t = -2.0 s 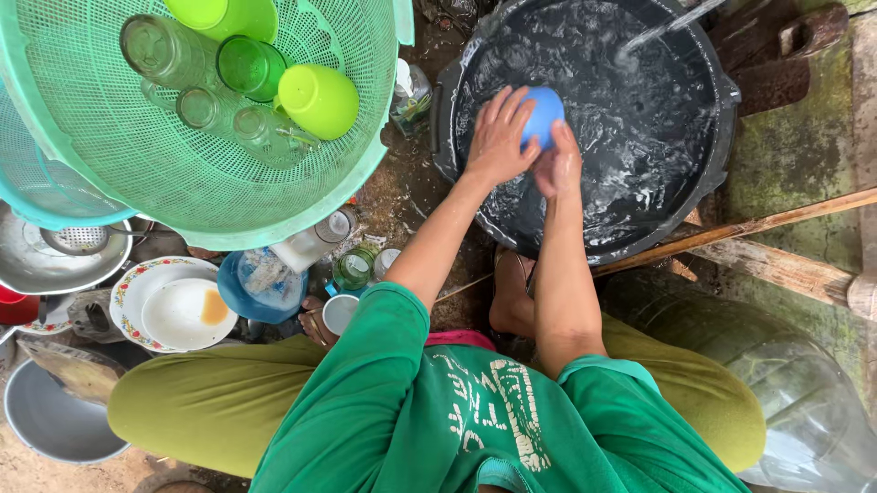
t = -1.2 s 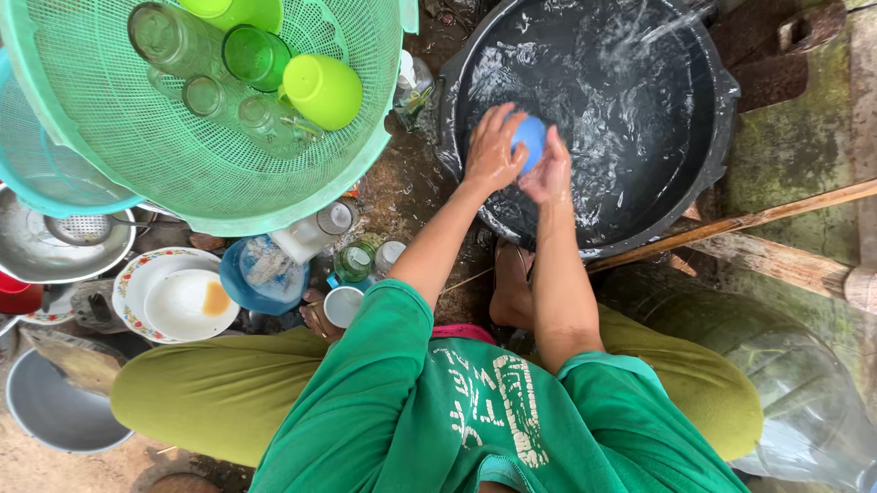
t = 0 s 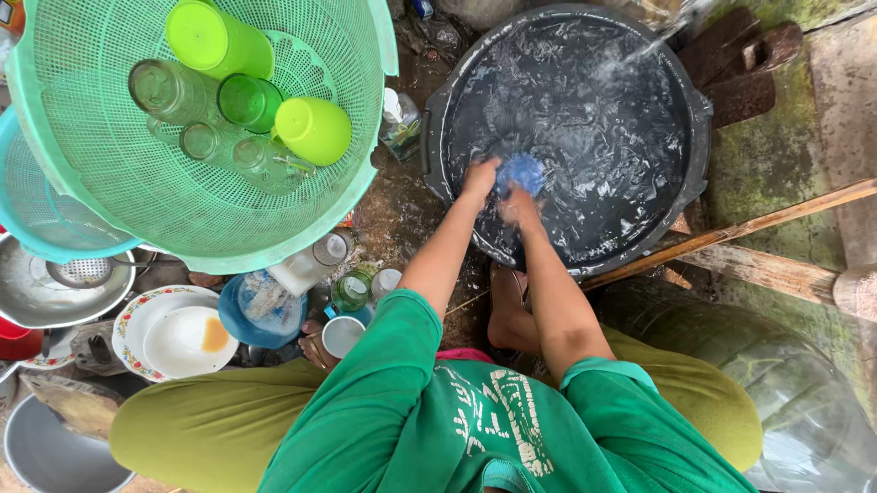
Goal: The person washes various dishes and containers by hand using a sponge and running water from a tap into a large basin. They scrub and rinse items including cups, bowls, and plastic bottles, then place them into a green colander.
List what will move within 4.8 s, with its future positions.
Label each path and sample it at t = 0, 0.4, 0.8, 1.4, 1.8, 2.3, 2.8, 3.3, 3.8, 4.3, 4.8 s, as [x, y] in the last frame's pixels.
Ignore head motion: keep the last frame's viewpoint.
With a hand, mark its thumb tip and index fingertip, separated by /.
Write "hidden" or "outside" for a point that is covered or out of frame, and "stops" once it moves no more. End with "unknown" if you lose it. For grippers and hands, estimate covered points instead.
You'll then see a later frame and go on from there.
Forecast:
blue plastic cup: [519, 175] [511, 133] [536, 158] [529, 157] [528, 157] [513, 153] [535, 150] [503, 159] [535, 149] [506, 177] [527, 162]
left hand: [497, 154]/[491, 154] [517, 129]/[505, 106] [499, 158]/[492, 162] [531, 136]/[522, 124] [499, 148]/[493, 147] [498, 126]/[499, 121] [507, 152]/[499, 138] [501, 129]/[491, 122] [505, 159]/[501, 142] [506, 148]/[492, 140] [513, 167]/[510, 147]
right hand: [490, 194]/[495, 181] [540, 121]/[513, 117] [511, 178]/[516, 170] [555, 140]/[530, 140] [507, 172]/[510, 169] [537, 137]/[518, 135] [512, 170]/[514, 153] [509, 154]/[498, 151] [510, 161]/[513, 159] [521, 156]/[499, 154] [505, 170]/[505, 162]

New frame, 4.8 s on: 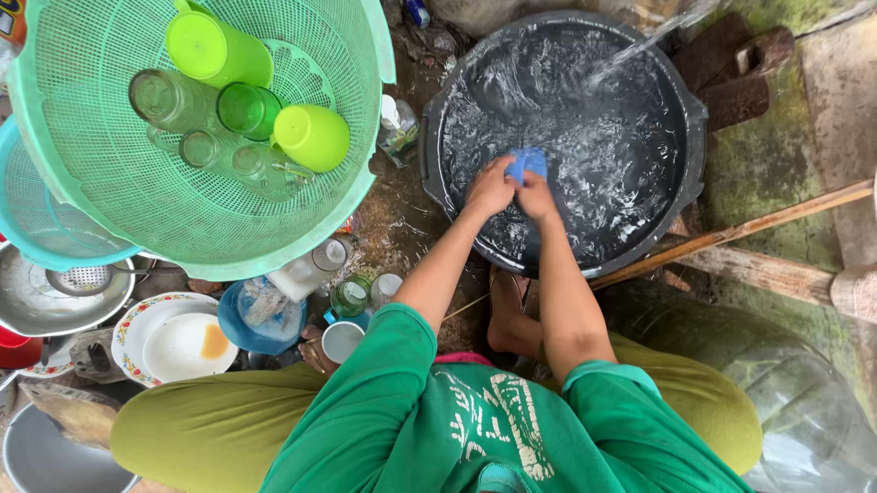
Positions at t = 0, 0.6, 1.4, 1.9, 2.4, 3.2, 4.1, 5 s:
blue plastic cup: [526, 168] [512, 180] [532, 194] [496, 174] [507, 190] [531, 190] [418, 28] [351, 63]
left hand: [513, 174]/[509, 155] [486, 142]/[505, 150] [475, 150]/[490, 151] [475, 158]/[489, 160] [502, 151]/[486, 149] [512, 194]/[504, 177] [421, 108]/[356, 33] [349, 109]/[309, 64]
right hand: [505, 177]/[505, 169] [521, 162]/[508, 159] [499, 207]/[506, 206] [492, 173]/[494, 167] [530, 164]/[505, 165] [515, 212]/[522, 199] [435, 86]/[436, 26] [364, 129]/[352, 102]

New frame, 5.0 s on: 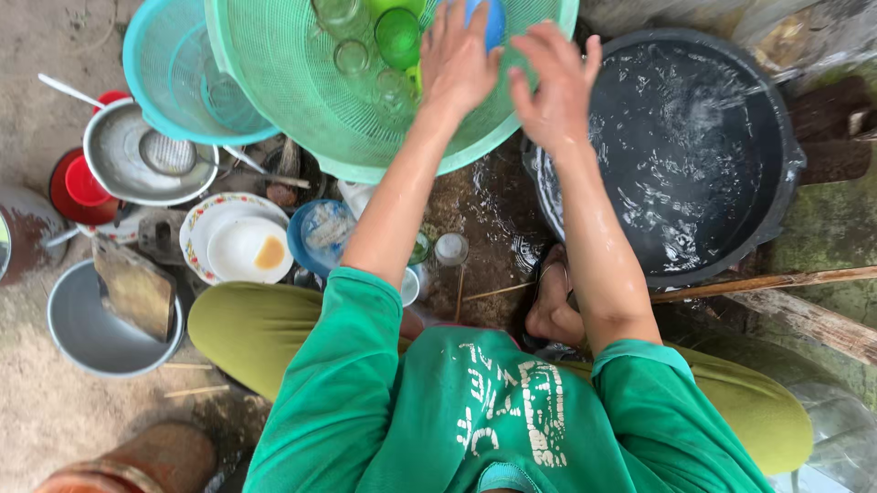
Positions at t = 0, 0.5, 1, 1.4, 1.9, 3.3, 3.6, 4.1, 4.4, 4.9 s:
blue plastic cup: [484, 21] hidden hidden hidden hidden hidden [442, 9] stops
small clear glass mug: [451, 251] [443, 252] [473, 212] [497, 181] [494, 197] [506, 201] [564, 184] [563, 197] [571, 185] [558, 178]
left hand: [496, 53]/outside [465, 232]/[458, 215] [445, 264]/[455, 224] [495, 211]/[499, 161] [484, 191]/[483, 173] [489, 187]/[516, 197] [561, 157]/[569, 178] [558, 153]/[556, 165] [568, 145]/[573, 161] [565, 144]/[566, 155]
right hand: [514, 72]/[516, 42] [603, 191]/[598, 191] [621, 163]/[610, 162] [558, 161]/[542, 169] [588, 181]/[579, 186] [575, 171]/[555, 183] [605, 158]/[599, 161] [614, 183]/[560, 180] [596, 177]/[567, 174] [566, 180]/[559, 177]

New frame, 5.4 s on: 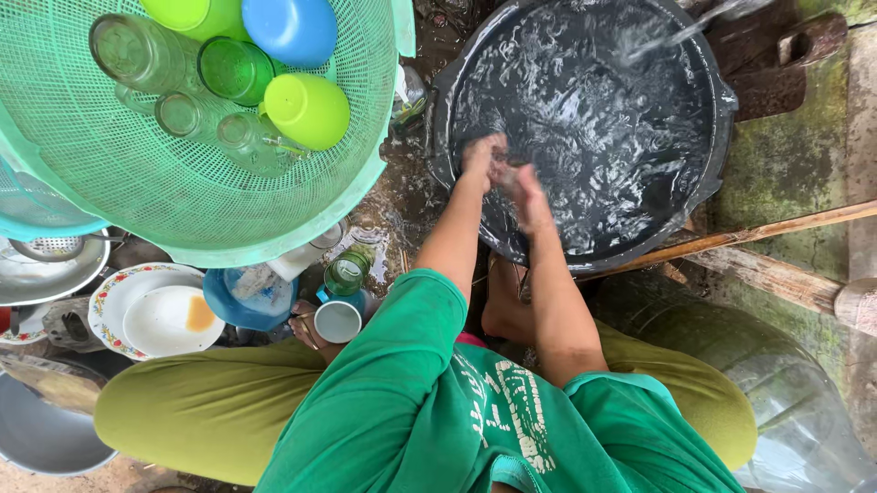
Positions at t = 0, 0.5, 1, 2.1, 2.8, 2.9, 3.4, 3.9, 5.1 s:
small clear glass mug: [503, 173] [508, 175] [507, 157] [507, 167] [509, 170] [520, 177] [518, 156] [558, 133] [496, 164]
left hand: [501, 122]/[505, 136] [501, 122]/[508, 136] [503, 117]/[515, 131] [499, 115]/[510, 129] [507, 120]/[512, 134] [515, 118]/[519, 133] [521, 139]/[515, 140] [571, 138]/[566, 113] [496, 118]/[502, 120]
right hand: [527, 164]/[500, 164] [530, 158]/[509, 161] [526, 155]/[516, 165] [530, 153]/[511, 156] [533, 160]/[504, 164] [555, 159]/[517, 160] [502, 172]/[503, 168] [556, 135]/[536, 127] [511, 140]/[487, 147]

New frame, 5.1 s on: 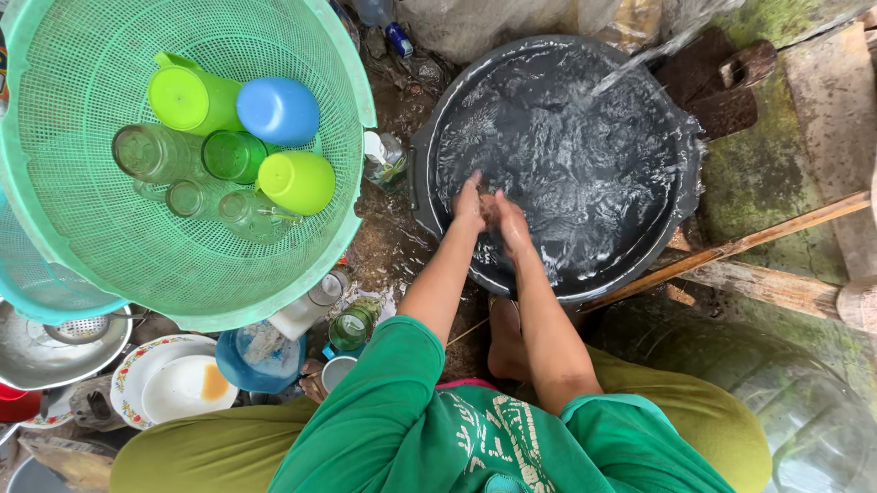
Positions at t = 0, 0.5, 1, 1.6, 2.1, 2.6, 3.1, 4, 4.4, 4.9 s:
small clear glass mug: [488, 208] [520, 172] [489, 191] [499, 182] [503, 192] [495, 181] [493, 192] [487, 198] [491, 200] [490, 206]
left hand: [484, 167]/[490, 168] [517, 146]/[523, 140] [484, 151]/[492, 158] [483, 150]/[492, 152] [473, 151]/[481, 164] [485, 151]/[493, 159] [489, 159]/[499, 170] [491, 165]/[497, 178] [487, 164]/[497, 174] [488, 168]/[496, 184]
right hand: [498, 185]/[478, 194] [559, 159]/[534, 175] [489, 189]/[478, 185] [529, 167]/[505, 177] [515, 172]/[502, 181] [516, 175]/[506, 190] [507, 178]/[504, 190] [495, 186]/[494, 186] [502, 185]/[493, 188] [480, 210]/[487, 191]

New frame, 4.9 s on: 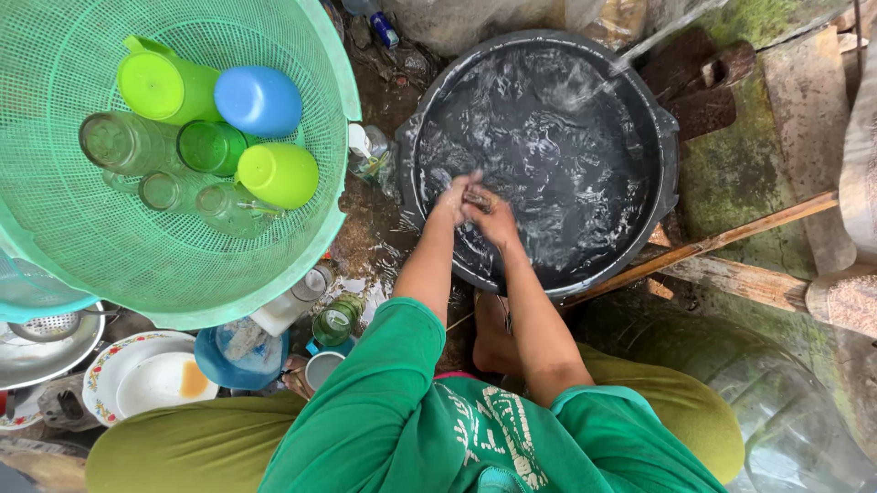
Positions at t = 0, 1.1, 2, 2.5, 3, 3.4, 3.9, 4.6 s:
small clear glass mug: [474, 201] [485, 189] [503, 147] [495, 142] [289, 132] [300, 163] [284, 160] [322, 150]
small lime green plastic mug: [278, 174] [278, 174] [278, 174] [278, 174] [281, 191] [272, 165] [254, 171] hidden
left hand: [471, 163]/[479, 179] [457, 149]/[468, 163] [517, 158]/[501, 123] [504, 211]/[454, 130] [300, 227]/[242, 163] [303, 225]/[255, 175] [277, 227]/[260, 178] [357, 287]/[351, 277]
right hand: [465, 205]/[471, 186] [494, 179]/[477, 182] [530, 151]/[501, 146] [531, 138]/[518, 119] [266, 198]/[272, 139] [296, 214]/[288, 142] [275, 204]/[243, 153] [336, 248]/[335, 232]

